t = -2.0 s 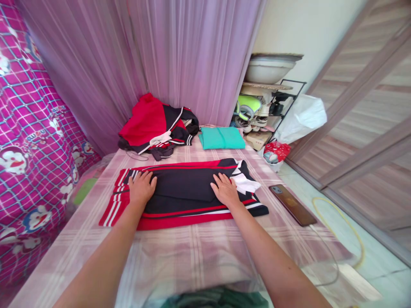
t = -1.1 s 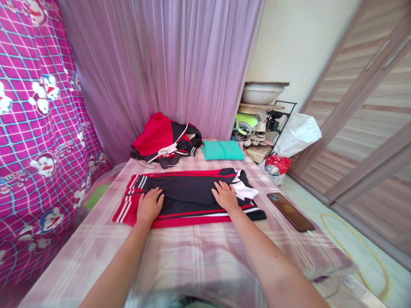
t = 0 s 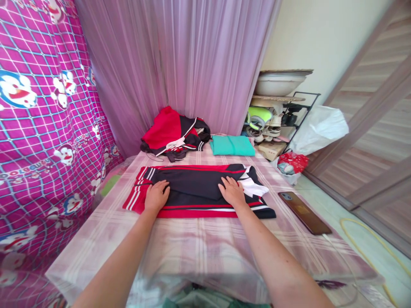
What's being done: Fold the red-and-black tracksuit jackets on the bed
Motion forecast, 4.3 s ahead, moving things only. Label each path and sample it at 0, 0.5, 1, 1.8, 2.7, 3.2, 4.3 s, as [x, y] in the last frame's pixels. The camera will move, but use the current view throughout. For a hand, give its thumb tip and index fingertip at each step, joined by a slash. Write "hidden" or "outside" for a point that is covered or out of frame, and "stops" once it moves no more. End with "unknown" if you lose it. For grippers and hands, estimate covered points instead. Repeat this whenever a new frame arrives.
left hand: [168, 188]/[170, 183] [168, 188]/[170, 184] [168, 189]/[170, 184] [169, 190]/[168, 182] [211, 195]/[213, 196] [209, 192]/[210, 189] [195, 187]/[190, 178]
right hand: [220, 184]/[222, 178] [220, 184]/[222, 178] [221, 186]/[222, 179] [205, 179]/[205, 175] [234, 169]/[234, 171] [222, 169]/[219, 165] [220, 178]/[221, 173]

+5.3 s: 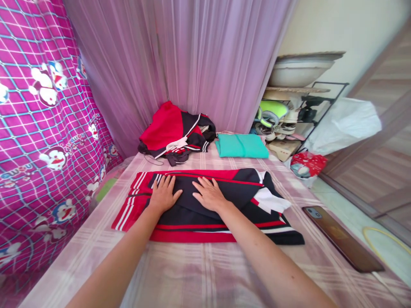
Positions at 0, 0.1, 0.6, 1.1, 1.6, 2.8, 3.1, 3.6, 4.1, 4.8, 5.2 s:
right hand: [193, 193]/[193, 182] [195, 192]/[194, 182] [237, 182]/[239, 176] [237, 174]/[241, 169] [222, 180]/[222, 172] [223, 190]/[221, 183] stops

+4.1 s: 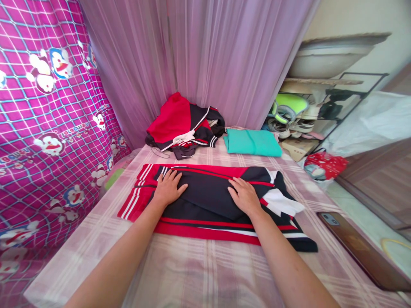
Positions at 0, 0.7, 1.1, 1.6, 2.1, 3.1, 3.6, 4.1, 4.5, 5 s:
left hand: [186, 184]/[182, 174] [186, 184]/[183, 174] [186, 184]/[182, 174] [187, 184]/[183, 174] [192, 178]/[188, 172] [200, 178]/[196, 169] [198, 176]/[192, 168] [189, 173]/[184, 168] [186, 172]/[183, 172] [185, 171]/[183, 174]
right hand: [230, 187]/[227, 180] [230, 187]/[228, 181] [230, 187]/[228, 181] [230, 187]/[228, 180] [230, 187]/[228, 180] [206, 176]/[207, 168] [244, 174]/[246, 169] stops

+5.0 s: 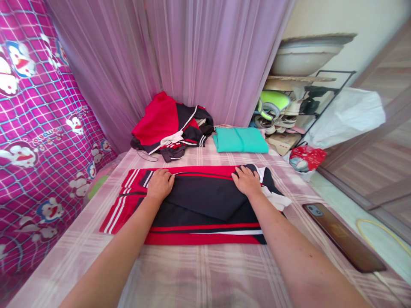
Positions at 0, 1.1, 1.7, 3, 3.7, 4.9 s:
left hand: [173, 174]/[173, 177] [178, 178]/[176, 171] [178, 178]/[175, 170] [169, 175]/[164, 167] stops
right hand: [233, 173]/[235, 168] [229, 172]/[230, 166] [215, 173]/[217, 167] unknown

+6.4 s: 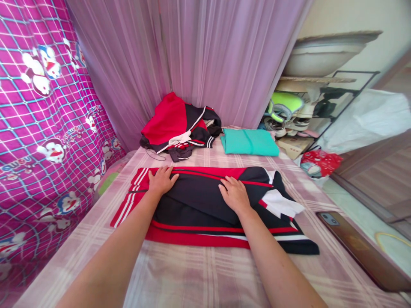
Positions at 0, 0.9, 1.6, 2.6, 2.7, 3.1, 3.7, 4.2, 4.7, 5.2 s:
left hand: [178, 174]/[173, 167] [178, 174]/[174, 167] [178, 174]/[174, 167] [178, 174]/[174, 168] [177, 173]/[174, 167] [204, 178]/[199, 169] [188, 181]/[182, 172] [188, 181]/[183, 171] [188, 181]/[182, 172] [206, 192]/[202, 181]
right hand: [221, 185]/[220, 180] [219, 172]/[221, 168] [242, 170]/[247, 166] [228, 177]/[230, 171] stops

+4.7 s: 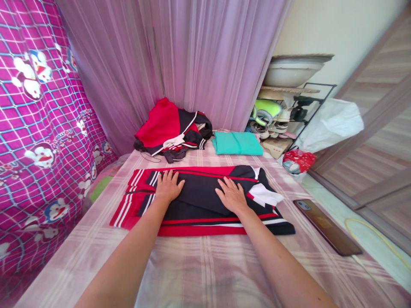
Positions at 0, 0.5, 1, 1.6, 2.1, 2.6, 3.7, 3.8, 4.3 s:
left hand: [183, 180]/[177, 172] [200, 189]/[196, 179] [183, 197]/[181, 186] [183, 198]/[180, 187] [181, 200]/[181, 197] [181, 205]/[181, 205] stops
right hand: [217, 188]/[218, 180] [222, 188]/[223, 180] [222, 188]/[223, 180] [224, 205]/[223, 194] [231, 204]/[230, 195] [235, 205]/[232, 199] [238, 208]/[234, 200] stops

